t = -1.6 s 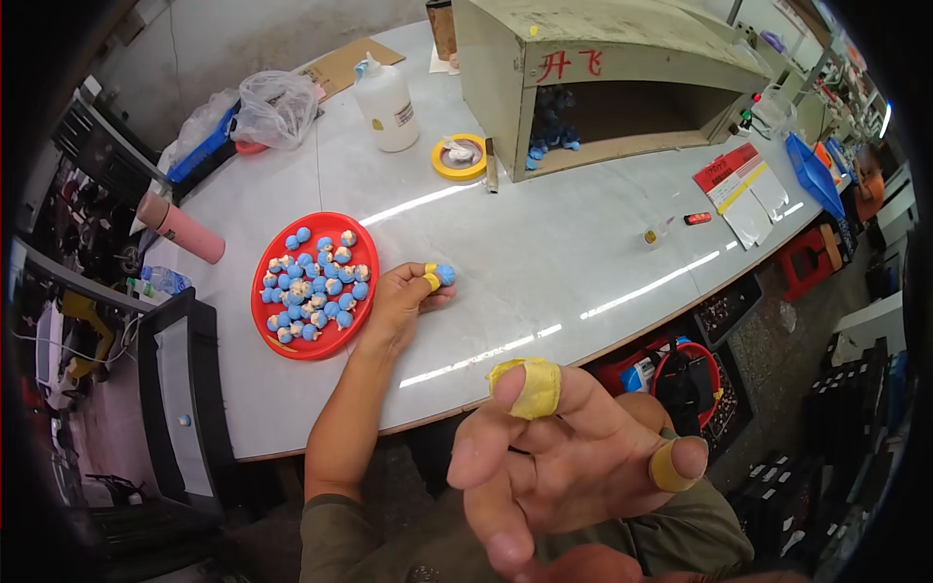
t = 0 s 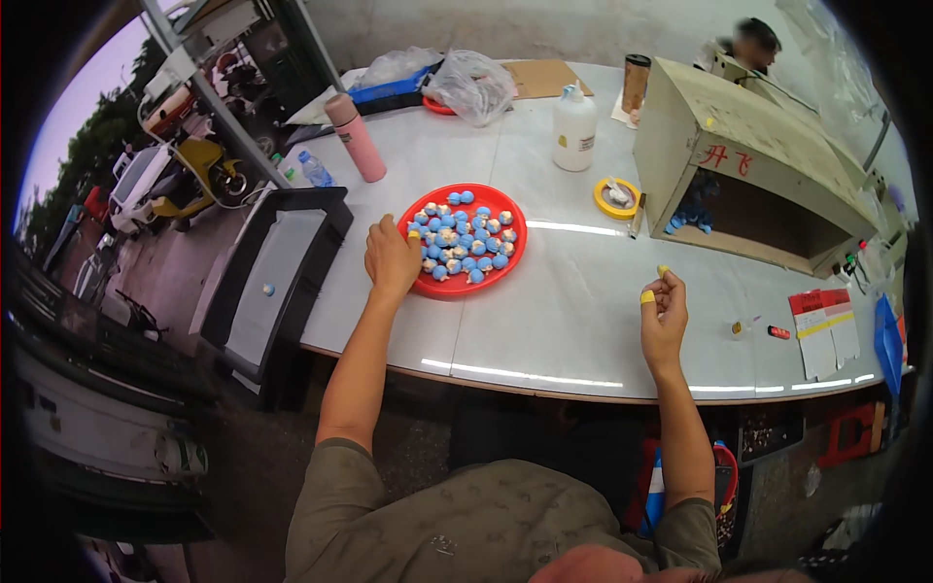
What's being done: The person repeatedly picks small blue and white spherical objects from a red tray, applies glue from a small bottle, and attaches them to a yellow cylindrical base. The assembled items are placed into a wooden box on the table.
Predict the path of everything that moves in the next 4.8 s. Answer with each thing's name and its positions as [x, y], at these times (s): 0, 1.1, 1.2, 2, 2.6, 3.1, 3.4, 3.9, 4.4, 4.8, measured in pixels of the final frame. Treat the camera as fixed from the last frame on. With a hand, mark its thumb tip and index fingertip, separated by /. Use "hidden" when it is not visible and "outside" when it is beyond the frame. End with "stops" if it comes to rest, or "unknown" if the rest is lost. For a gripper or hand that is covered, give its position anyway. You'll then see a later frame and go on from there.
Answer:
round red tray: [461, 240] [236, 237] [230, 247] [214, 238] [460, 251] [482, 259] stops
batch of blue and white toys: [464, 238] [242, 231] [234, 241] [273, 274] stops
left hand: [423, 234]/[404, 219] [209, 267]/[212, 258] [205, 272]/[207, 263] [197, 255]/[187, 239] [405, 266]/[415, 252] [574, 313]/[582, 280] [599, 314]/[601, 293] [598, 316]/[600, 299] [602, 308]/[602, 293] [601, 308]/[603, 296]
right hand: [649, 293]/[661, 271] [648, 286]/[650, 272] [647, 286]/[649, 272] [648, 287]/[649, 275] [652, 290]/[657, 277] [682, 245]/[686, 236] [673, 184]/[686, 166] [672, 192]/[679, 179] [672, 193]/[687, 173] [670, 182]/[685, 166]

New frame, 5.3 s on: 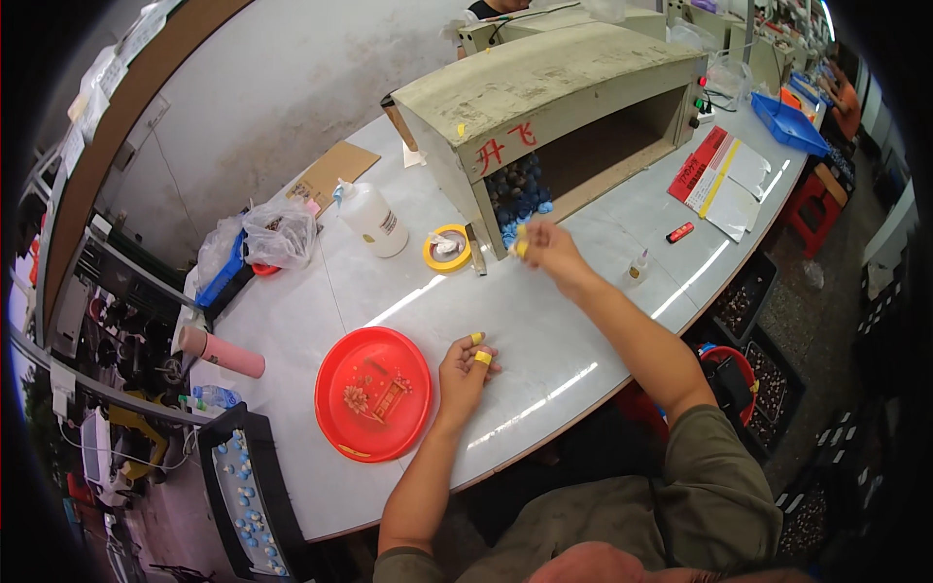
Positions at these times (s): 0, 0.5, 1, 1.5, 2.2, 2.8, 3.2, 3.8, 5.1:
small glue bottle: [637, 268] [637, 268] [643, 266] [525, 324] [543, 361] [537, 365] [535, 370] [534, 369] [670, 262]
blue and white round toy: [518, 248] [478, 346] [493, 353] [493, 361] [509, 367] [509, 367] [504, 364] [503, 364] [496, 357]
left hand: [488, 349]/[484, 336] [473, 345]/[479, 337] [492, 361]/[492, 341] [491, 364]/[495, 347] [507, 371]/[511, 356] [507, 368]/[512, 358] [502, 364]/[505, 355] [502, 367]/[505, 356] [494, 361]/[495, 349]
right hand: [521, 249]/[520, 232] [552, 325]/[559, 296] [631, 271]/[644, 257] [528, 332]/[523, 306] [532, 365]/[532, 350] [525, 368]/[526, 356] [524, 373]/[525, 360] [524, 372]/[524, 359] [662, 263]/[676, 250]

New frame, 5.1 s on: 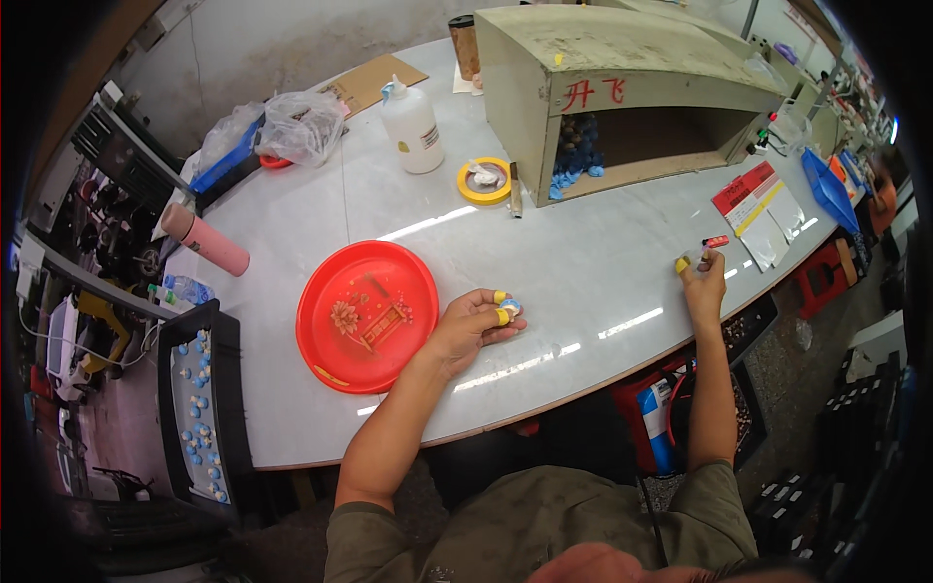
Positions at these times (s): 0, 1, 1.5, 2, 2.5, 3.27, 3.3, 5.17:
blue and white round toy: [510, 308] [500, 290] [495, 289] [501, 291] stops
small blue plastic cap: hidden [537, 234] [505, 283] stops
left hand: [509, 311]/[510, 299] [502, 295]/[494, 286] [494, 291]/[492, 283] [495, 292]/[500, 279] [495, 293]/[500, 281] [495, 288]/[501, 284] stops
right hand: [690, 262]/[706, 255] [539, 243]/[534, 226] [509, 291]/[507, 273] [513, 293]/[512, 272] [517, 296]/[516, 277] [510, 286]/[511, 281] [510, 287]/[512, 281] [515, 273]/[518, 285]

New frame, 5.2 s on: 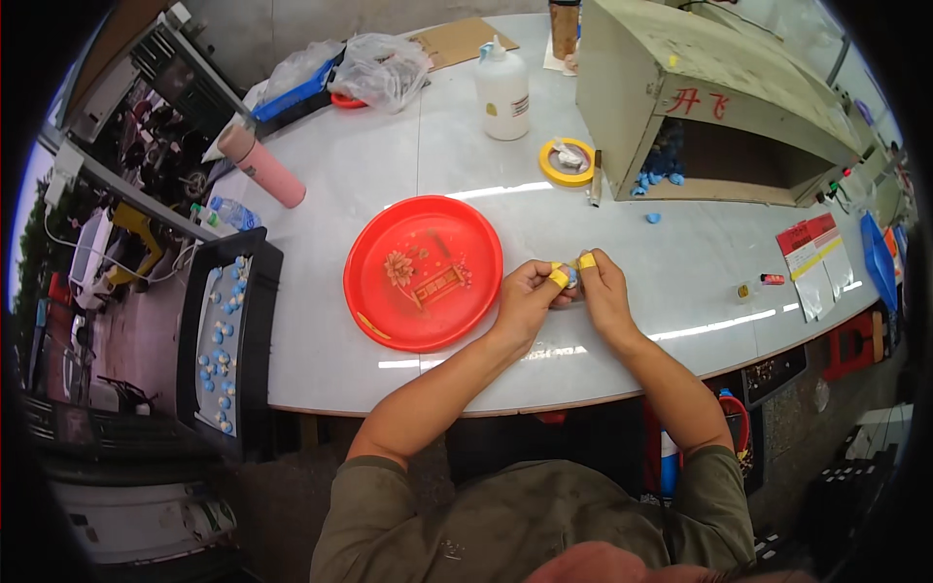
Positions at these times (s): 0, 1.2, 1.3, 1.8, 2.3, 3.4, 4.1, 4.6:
right hand: [581, 260]/[581, 273] [576, 282]/[570, 280] [576, 282]/[570, 280] [579, 284]/[572, 282] [575, 284]/[571, 283] stops

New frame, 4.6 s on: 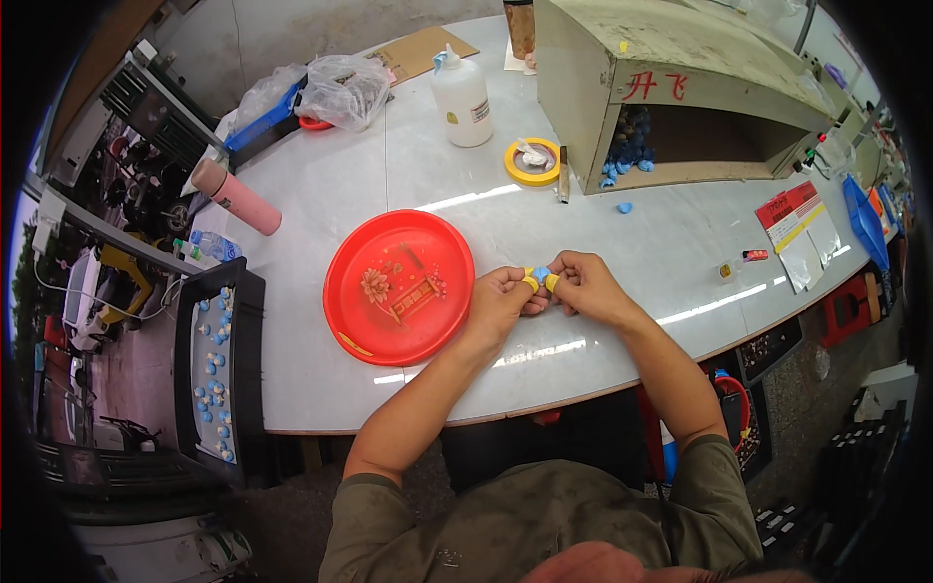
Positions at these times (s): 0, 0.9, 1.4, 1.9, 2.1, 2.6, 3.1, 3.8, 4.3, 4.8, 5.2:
small glue bottle: [727, 270] [727, 270] [727, 270] [727, 270] [727, 270] [727, 270] [727, 270] [727, 270] [707, 255] [597, 288] [596, 288]
blue and white round toy: [538, 275] [537, 276] [538, 275] [538, 274] [538, 271] [408, 277] [365, 302] [362, 325] stops
small blue plastic cap: [541, 273] [542, 273] [541, 271] [541, 271] [541, 268] [413, 275] [366, 304] hidden hidden hidden hidden
left hand: [532, 280]/[538, 275] [531, 280]/[536, 276] [531, 279]/[535, 273] [530, 279]/[536, 273] [531, 273]/[536, 271] [422, 282]/[412, 274] [382, 295]/[361, 274] [547, 304]/[554, 298] stops
right hand: [548, 281]/[550, 283] [550, 281]/[549, 280] [550, 280]/[549, 277] [551, 277]/[548, 275] [551, 277]/[548, 273] [601, 217]/[595, 203] [601, 131]/[617, 115] [590, 306]/[604, 264] [693, 256]/[704, 248] [585, 298]/[584, 270] [582, 299]/[585, 280]

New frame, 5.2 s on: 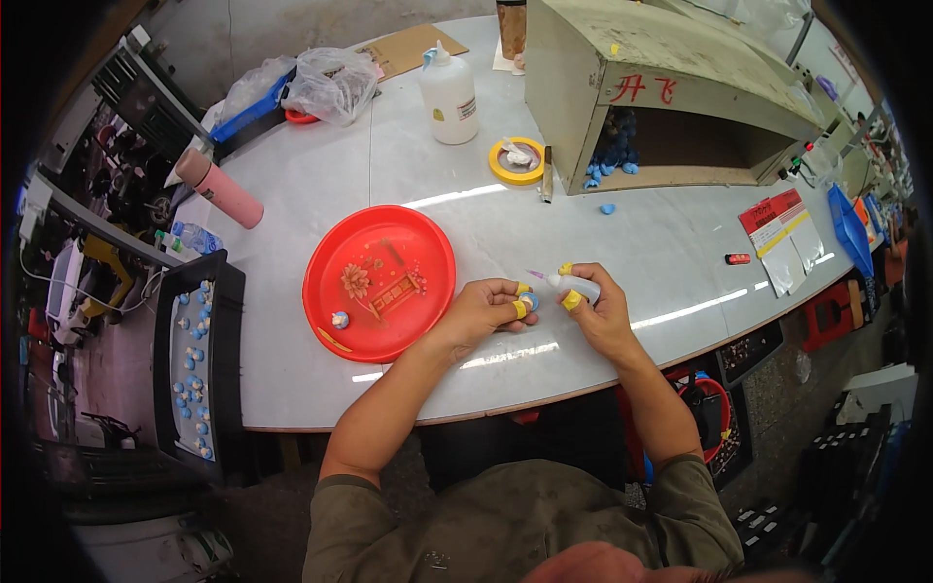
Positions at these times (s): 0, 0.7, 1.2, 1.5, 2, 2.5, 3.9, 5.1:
small glue bottle: [577, 287] [580, 313] [571, 314] [567, 322] [566, 324] [566, 324] [705, 264] [705, 264]
blue and white round toy: [531, 302] [536, 312] [534, 313] [528, 306] [527, 303] [527, 304] [523, 297] [515, 276]
small blue plastic cap: [608, 208] [608, 208] [608, 208] [608, 208] [608, 208] [608, 208] [608, 208] [524, 272]
left hand: [529, 304]/[532, 297] [533, 315]/[536, 304] [532, 314]/[537, 306] [531, 305]/[533, 301] [528, 303]/[532, 299] [528, 303]/[532, 299] [522, 303]/[522, 287] [509, 278]/[512, 271]
right hand: [564, 298]/[567, 279] [563, 313]/[568, 296] [555, 314]/[560, 299] [553, 321]/[558, 308] [551, 323]/[556, 310] [551, 321]/[558, 310] [655, 255]/[661, 240] [536, 277]/[528, 264]

